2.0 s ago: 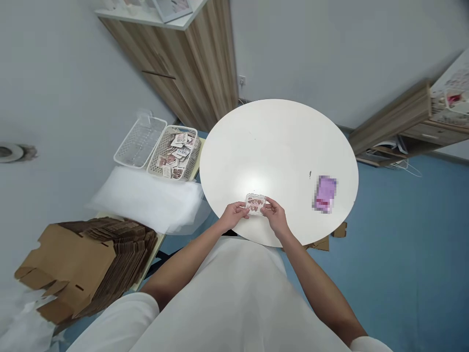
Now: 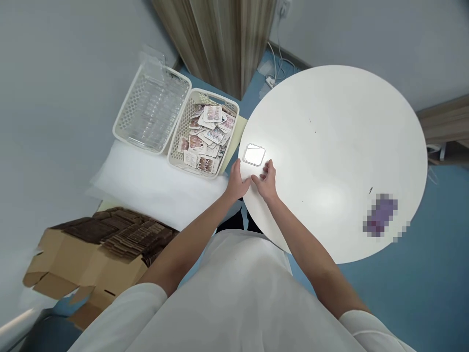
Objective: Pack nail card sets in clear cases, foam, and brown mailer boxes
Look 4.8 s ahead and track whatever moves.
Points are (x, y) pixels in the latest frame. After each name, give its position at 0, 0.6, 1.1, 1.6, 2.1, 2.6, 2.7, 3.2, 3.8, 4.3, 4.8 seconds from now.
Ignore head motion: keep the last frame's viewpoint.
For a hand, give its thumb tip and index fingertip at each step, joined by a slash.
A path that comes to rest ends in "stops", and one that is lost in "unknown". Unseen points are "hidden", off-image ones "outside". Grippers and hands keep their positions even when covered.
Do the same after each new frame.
white foam sheet: (158, 188) (158, 188) (158, 188) (159, 191) (156, 191) (166, 191) (191, 190) (268, 228) (322, 199) (311, 186) (312, 190)
left hand: (249, 179)/(240, 159) (205, 228)/(198, 217) (179, 224)/(174, 213) unknown
right hand: (253, 177)/(270, 159) (232, 213)/(228, 203) (194, 207)/(193, 192) (168, 203)/(163, 192) (167, 197)/(167, 191) (191, 222)/(182, 206) (215, 223)/(213, 204) (301, 225)/(301, 200) (378, 208)/(372, 199) (329, 203)/(336, 190) (312, 226)/(321, 210)

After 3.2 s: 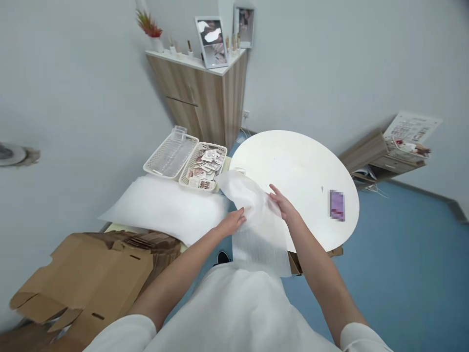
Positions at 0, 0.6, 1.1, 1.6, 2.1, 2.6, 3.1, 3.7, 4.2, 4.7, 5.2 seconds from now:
clear plastic case with nail card: (239, 174) (239, 174) (239, 174) (239, 174) (239, 174) (239, 174) (241, 175) (287, 209) (295, 207) (290, 212) (290, 212)
white foam sheet: (256, 217) (290, 194) (284, 194) (287, 197) stops
left hand: (247, 218)/(250, 208) (279, 200)/(274, 191) (274, 208)/(269, 199) (280, 217)/(280, 205) (279, 216)/(279, 206) (236, 186)/(231, 180) (237, 183)/(235, 176) (279, 217)/(280, 208) (286, 221)/(284, 208) (276, 225)/(278, 223) (270, 226)/(271, 227)
right hand: (272, 193)/(271, 185) (317, 184)/(312, 180) (298, 198)/(299, 189) (294, 221)/(296, 208) (297, 221)/(297, 212) (257, 192)/(255, 189) (244, 185)/(244, 177) (292, 222)/(291, 212) (297, 224)/(296, 211) (299, 233)/(296, 231) (299, 232)/(294, 230)

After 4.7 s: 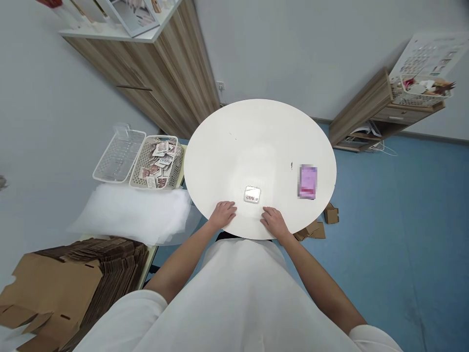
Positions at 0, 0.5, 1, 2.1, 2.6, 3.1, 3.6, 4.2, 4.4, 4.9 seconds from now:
clear plastic case with nail card: (252, 195) (252, 195) (252, 195) (252, 195) (241, 206) hidden hidden hidden hidden hidden
white foam sheet: (256, 180) (252, 182) (250, 184) (249, 186) (249, 186) (250, 188) (248, 190) stops
left hand: (235, 215)/(238, 212) (228, 217)/(231, 218) (222, 218)/(224, 218) (224, 205)/(224, 210) (228, 205)/(237, 202) (235, 214)/(242, 205) (235, 214)/(240, 210) (230, 196)/(228, 200) (227, 195)/(224, 197) (237, 211)/(243, 199)
right hand: (263, 220)/(260, 217) (261, 219)/(258, 217) (255, 230)/(252, 220) (260, 213)/(260, 217) (255, 215)/(249, 208) (248, 217)/(247, 209) (247, 218)/(247, 211) (258, 198)/(256, 197) (262, 198)/(264, 193) (248, 214)/(247, 203)

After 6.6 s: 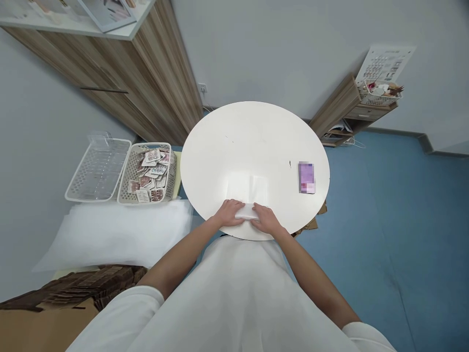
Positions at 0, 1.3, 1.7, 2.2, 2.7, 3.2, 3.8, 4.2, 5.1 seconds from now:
left hand: (244, 220)/(247, 206) (244, 209)/(250, 200) (251, 216)/(255, 204) (242, 214)/(235, 200) (236, 207)/(233, 209) (246, 210)/(249, 207) (243, 211)/(247, 203) (246, 218)/(249, 202) (244, 206)/(244, 202)
right hand: (252, 221)/(251, 209) (265, 199)/(266, 200) (259, 198)/(257, 196) (257, 208)/(256, 196) (253, 211)/(251, 200) (250, 209)/(248, 200) (252, 205)/(250, 200) (253, 214)/(245, 202) (252, 203)/(250, 203)

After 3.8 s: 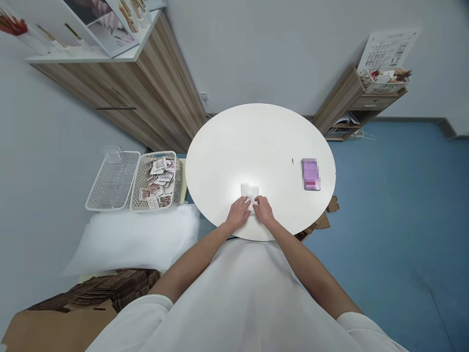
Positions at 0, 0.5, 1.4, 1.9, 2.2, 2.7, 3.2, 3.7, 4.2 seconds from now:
white foam sheet: (250, 199) (250, 202) (252, 202) (253, 197) (253, 199) (241, 195) (203, 178) (198, 175) (197, 174)
left hand: (248, 211)/(251, 203) (251, 219)/(253, 202) (248, 207)/(248, 203) (247, 202)/(246, 195) (248, 207)/(243, 199) (236, 203)/(233, 199) (198, 189)/(196, 184) (192, 188)/(192, 179) (196, 198)/(190, 191)
right hand: (256, 206)/(254, 201) (258, 215)/(249, 203) (256, 203)/(255, 204) (260, 209)/(257, 199) (259, 210)/(258, 200) (251, 206)/(247, 195) (212, 190)/(210, 180) (207, 187)/(205, 177) (209, 193)/(209, 180)

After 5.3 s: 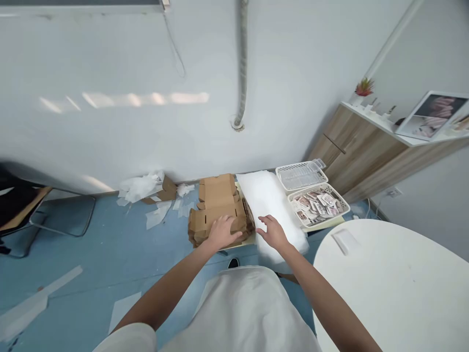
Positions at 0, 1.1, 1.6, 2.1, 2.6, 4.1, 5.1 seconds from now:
flat brown cardboard mailer box: (218, 207) (217, 205) (217, 199) (220, 199) (268, 217) (396, 351) (394, 346)
left hand: (241, 233)/(237, 220) (214, 227)/(214, 232) (206, 222)/(209, 222) (211, 233)/(210, 215) (235, 219)/(237, 213) (363, 313)/(359, 297) (356, 346)/(376, 348)
right hand: (259, 229)/(258, 220) (238, 210)/(241, 204) (238, 210)/(239, 205) unknown

